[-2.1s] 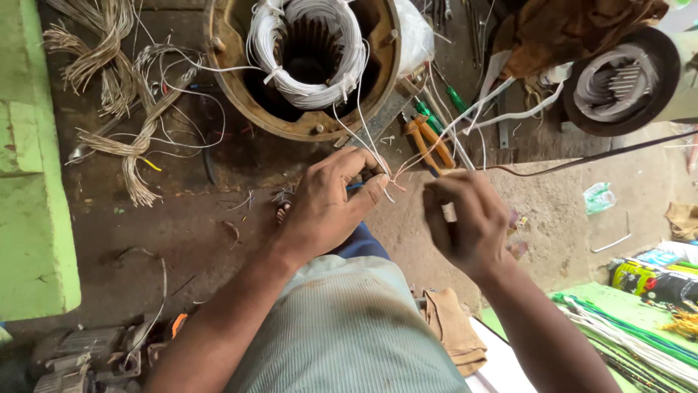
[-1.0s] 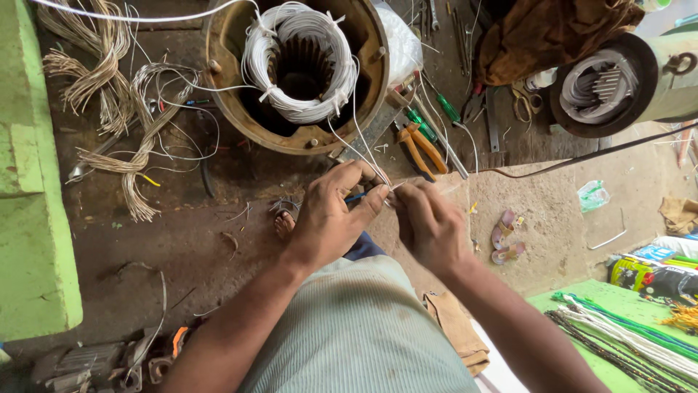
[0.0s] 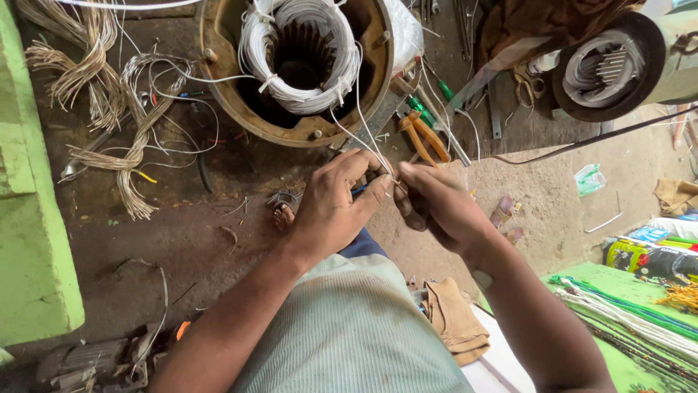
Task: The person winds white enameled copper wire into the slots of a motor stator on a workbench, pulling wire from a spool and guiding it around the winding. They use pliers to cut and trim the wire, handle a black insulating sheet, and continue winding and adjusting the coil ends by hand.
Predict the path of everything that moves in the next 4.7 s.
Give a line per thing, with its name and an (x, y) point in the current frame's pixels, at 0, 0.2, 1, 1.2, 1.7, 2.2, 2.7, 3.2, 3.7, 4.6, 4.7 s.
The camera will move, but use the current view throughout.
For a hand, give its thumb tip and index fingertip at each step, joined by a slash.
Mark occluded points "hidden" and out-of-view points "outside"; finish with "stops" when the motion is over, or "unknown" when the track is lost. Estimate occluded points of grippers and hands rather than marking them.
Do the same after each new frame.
pair of white winding lead wires: (378, 158) (375, 156) (372, 152) (373, 151) (367, 154) (362, 152) (366, 153) (366, 152) (364, 150) stops
left hand: (389, 180)/(383, 171) (386, 182)/(379, 173) (384, 177)/(377, 172) (383, 179)/(376, 172) (379, 180)/(372, 173) (374, 181)/(368, 172) (377, 179)/(370, 172) (377, 176)/(369, 171) (376, 177)/(369, 168) (373, 180)/(368, 171) (372, 181)/(366, 172)
right hand: (402, 178)/(400, 188) (392, 207)/(416, 189) (406, 191)/(409, 178) (412, 168)/(402, 191) (390, 186)/(396, 168) (408, 190)/(416, 177) (389, 198)/(391, 191) (392, 195)/(394, 186) (400, 187)/(401, 174) (392, 192)/(394, 181) (394, 187)/(392, 181)

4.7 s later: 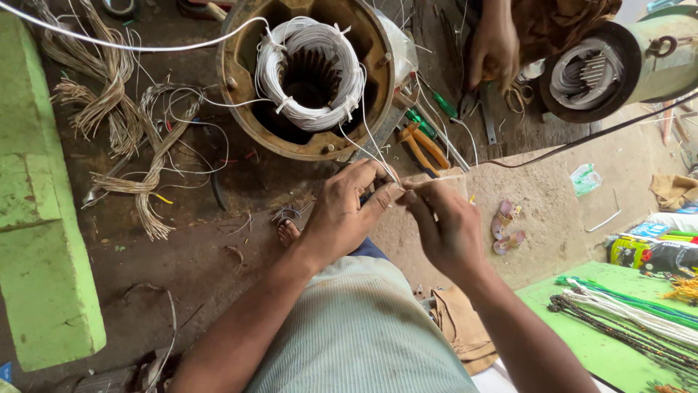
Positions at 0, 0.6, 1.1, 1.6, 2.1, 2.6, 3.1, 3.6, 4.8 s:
orange-handled pliers: (417, 141) (417, 141) (417, 141) (417, 141) (417, 141) (440, 122) (488, 133) (443, 152) (428, 164)
pair of white winding lead wires: (383, 164) (385, 167) (384, 165) (381, 163) (396, 165) (445, 151) (436, 155) (437, 155) (420, 155)
left hand: (395, 189)/(389, 181) (398, 190)/(392, 180) (392, 195)/(392, 184) (399, 191)/(397, 183) (431, 178)/(421, 179) (465, 190)/(450, 182) (475, 176)/(470, 173) (477, 199)/(456, 191) (459, 205)/(449, 195)
right hand: (414, 193)/(411, 188) (415, 208)/(423, 187) (415, 192)/(406, 203) (416, 193)/(415, 191) (428, 204)/(430, 190) (464, 138)/(477, 115) (531, 171)/(505, 157) (494, 194)/(466, 172) (477, 198)/(466, 178)

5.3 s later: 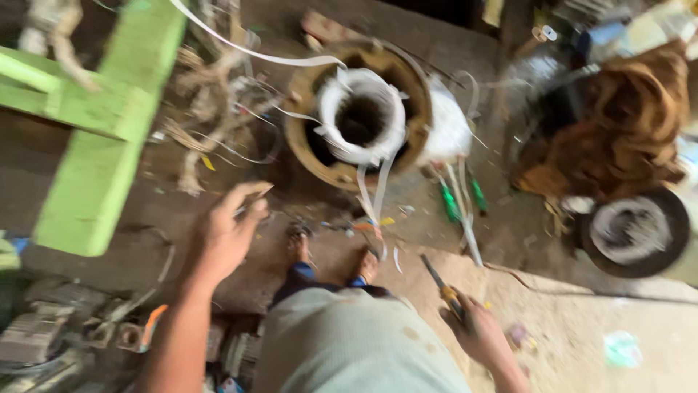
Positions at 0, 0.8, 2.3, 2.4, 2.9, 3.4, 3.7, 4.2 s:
orange-handled pliers: (450, 296) (395, 256) (407, 278) (415, 270) (435, 255) (451, 256) (452, 251) hidden
left hand: (263, 202)/(265, 185) (120, 59)/(118, 45) (233, 145)/(234, 126) (246, 164)/(246, 144) (254, 237)/(249, 222) (287, 269)/(280, 255) (239, 248)/(243, 240) (132, 139)/(113, 126)
right hand: (439, 309)/(448, 287) (355, 242)/(371, 260) (395, 276)/(396, 283) (407, 269)/(407, 265) (430, 272)/(430, 270) (445, 272)/(440, 266) (434, 265)/(430, 256) (386, 199)/(398, 191)

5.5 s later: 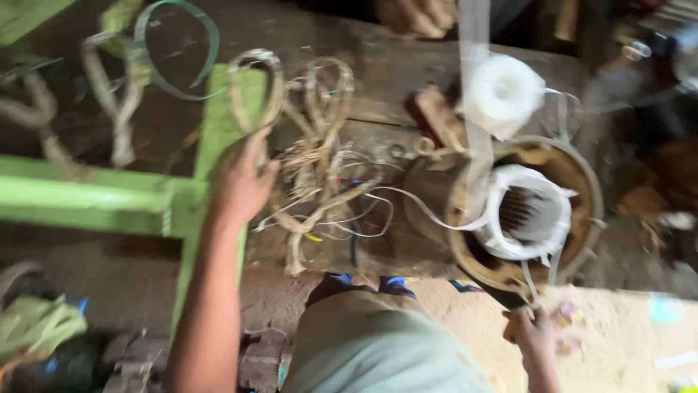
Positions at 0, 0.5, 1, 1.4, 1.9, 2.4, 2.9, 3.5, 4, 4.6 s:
orange-handled pliers: (513, 323) (562, 307) outside outside (692, 149) outside outside outside outside (598, 391)
teal-handled needle-nose pliers: hidden hidden hidden hidden hidden outside (657, 368) (500, 380) (509, 383) (530, 388)
pair of white winding lead wires: (540, 289) (540, 289) (540, 289) (540, 289) (540, 289) (540, 289) (540, 289) (540, 289) (540, 289) (532, 309)
looped bundle of beige wire: (255, 104) (235, 108) stops
left hand: (282, 155)/(272, 114) (320, 192)/(310, 173) (419, 282)/(406, 264) (430, 335)/(412, 327) outside/(442, 378) outside (678, 387)/(651, 363) (519, 390)/(484, 375) outside/(499, 384) outside/(514, 391)
right hand: (516, 289)/(514, 291) (546, 305)/(538, 307) (691, 228)/(697, 229) (697, 168)/outside (686, 156)/outside outside outside outside outside outside

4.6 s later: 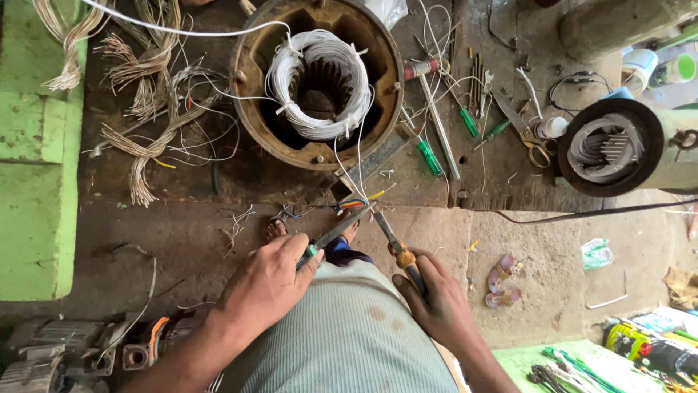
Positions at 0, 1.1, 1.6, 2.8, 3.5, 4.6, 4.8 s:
orange-handled pliers: (402, 257) (438, 257) (439, 263) (439, 259) (439, 260) (432, 270) (432, 279)
teal-handled needle-nose pliers: (314, 249) (326, 254) (325, 254) (327, 257) (326, 255) (320, 258) (316, 250)
pair of white winding lead wires: (362, 194) (372, 199) (373, 203) (377, 202) (377, 201) (372, 206) (372, 204)
left hand: (320, 255)/(299, 255) (321, 264)/(300, 263) (323, 262)/(300, 263) (327, 268)/(302, 271) (329, 264)/(302, 268) (322, 266)/(297, 268) (325, 253)/(302, 252)
right hand: (397, 278)/(405, 263) (427, 285)/(440, 244) (429, 291)/(444, 273) (434, 292)/(445, 271) (437, 298)/(450, 246) (427, 291)/(439, 280) (436, 296)/(426, 288)

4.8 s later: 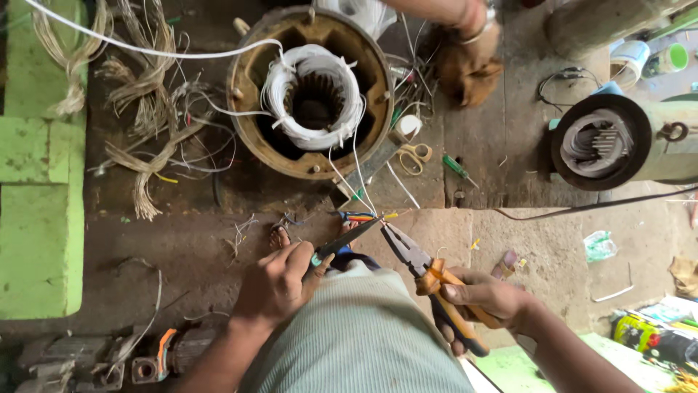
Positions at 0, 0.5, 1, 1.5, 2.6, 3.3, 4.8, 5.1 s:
orange-handled pliers: (435, 278) (496, 202) (490, 163) (489, 170) stops
teal-handled needle-nose pliers: (320, 255) (276, 279) (238, 187) hidden (250, 180) stops
pair of white winding lead wires: (372, 207) (352, 190) (352, 190) (352, 190) (352, 190) (308, 215) (373, 152) (371, 166)
left hand: (327, 258)/(305, 258) (301, 267)/(285, 267) (296, 181)/(273, 173) (316, 171)/(275, 144) (287, 206)/(280, 176) (341, 223)/(335, 199) (281, 188)/(296, 179) (273, 189)/(290, 177)
right hand: (438, 295)/(428, 287) (493, 215)/(509, 213) (478, 173)/(505, 154) (469, 128)/(454, 112) (374, 157)/(376, 139) (432, 193)/(429, 182) (310, 157)/(300, 156) (296, 166)/(288, 159)

